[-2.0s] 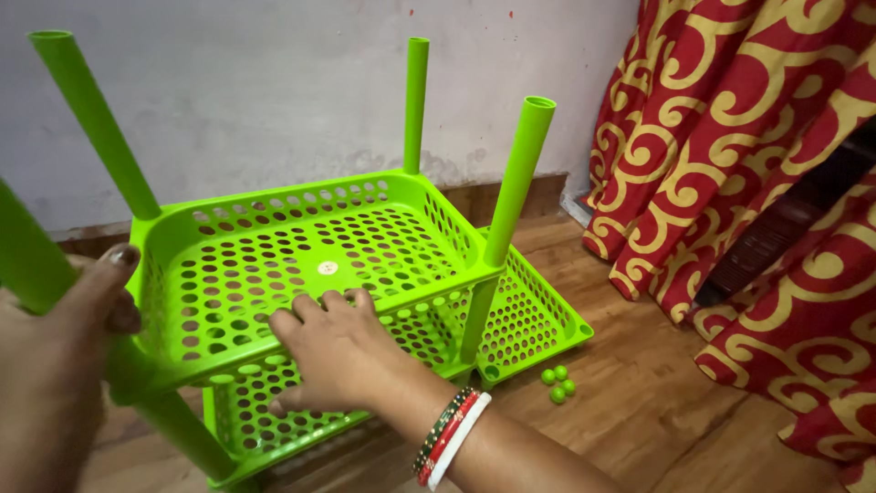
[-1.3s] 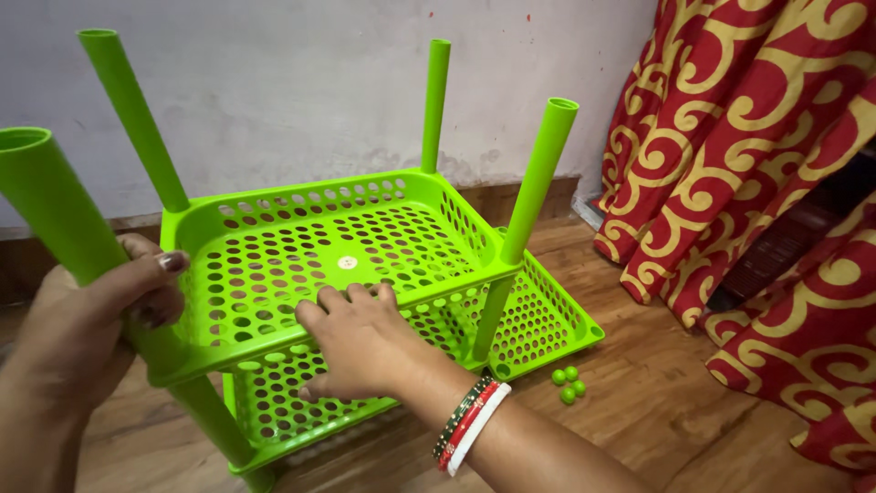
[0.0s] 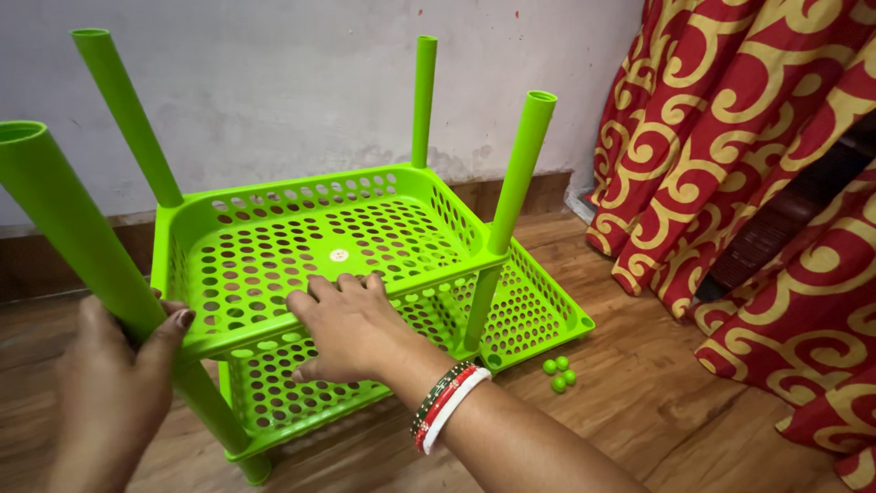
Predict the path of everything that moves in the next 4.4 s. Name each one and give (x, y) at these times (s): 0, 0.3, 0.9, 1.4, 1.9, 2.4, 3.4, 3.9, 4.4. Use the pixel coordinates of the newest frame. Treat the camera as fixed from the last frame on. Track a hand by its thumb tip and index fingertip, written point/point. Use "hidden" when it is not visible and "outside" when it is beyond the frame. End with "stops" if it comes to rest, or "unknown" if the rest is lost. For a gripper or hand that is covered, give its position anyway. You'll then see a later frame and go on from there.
green plastic tube leg: (90, 244) (92, 244) (80, 243) (78, 249) (90, 253) (68, 249) (65, 248) (83, 248) (77, 243)
left hand: (178, 318)/(142, 312) (179, 323)/(152, 302) (160, 254)/(133, 263) (163, 274)/(151, 276) (181, 317)/(149, 305) (151, 264)/(80, 242) (93, 140)/(89, 162) (117, 162)/(107, 188) (120, 179)/(118, 201)

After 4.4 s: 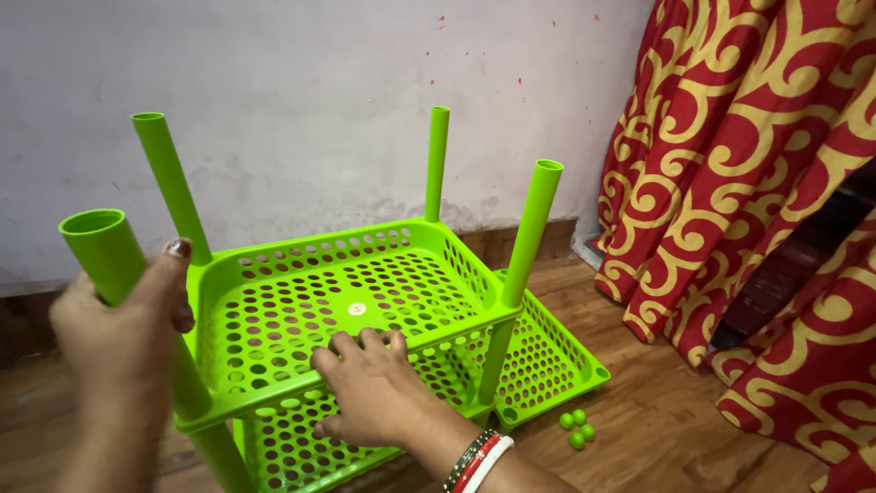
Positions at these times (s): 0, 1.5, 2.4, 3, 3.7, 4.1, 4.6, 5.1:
green plastic tube leg: (145, 315) (139, 324) (142, 320) (152, 325) (108, 334) stops
left hand: (177, 252)/(173, 271) (195, 289)/(188, 310) (207, 328)/(194, 337) (230, 362)/(178, 354) (358, 410)/(304, 365) (494, 400)/(449, 354) (600, 426)/(565, 370) (575, 444)/(549, 388)
right hand: (321, 436)/(324, 365) (322, 438)/(325, 364) (321, 435)/(322, 360) (323, 437)/(322, 361) (379, 414)/(385, 383) (502, 407)/(499, 401) (550, 420)/(547, 409) (524, 440)/(518, 422)

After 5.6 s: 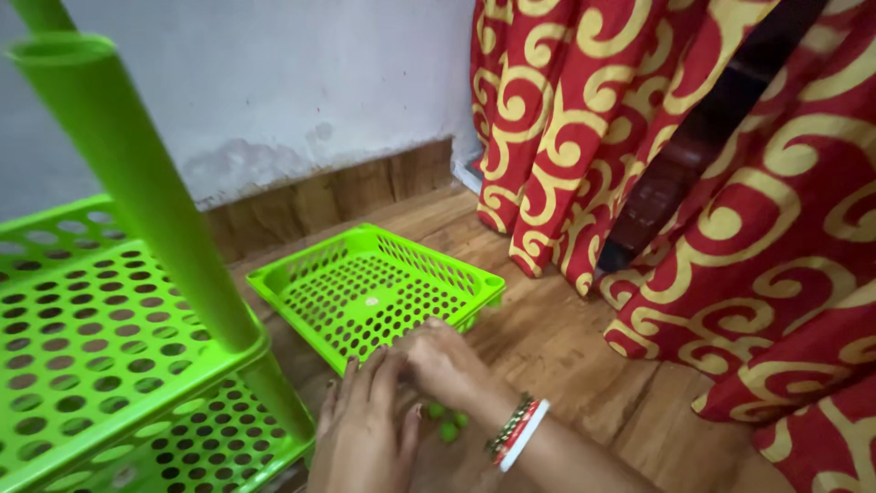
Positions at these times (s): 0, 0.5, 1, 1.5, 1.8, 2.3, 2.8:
green perforated plastic tray: (372, 296) (414, 213) outside hidden hidden hidden outside
left hand: (414, 411)/(393, 344) (431, 358)/(400, 261) unknown
right hand: (401, 368)/(397, 368) (448, 245)/(439, 198) unknown

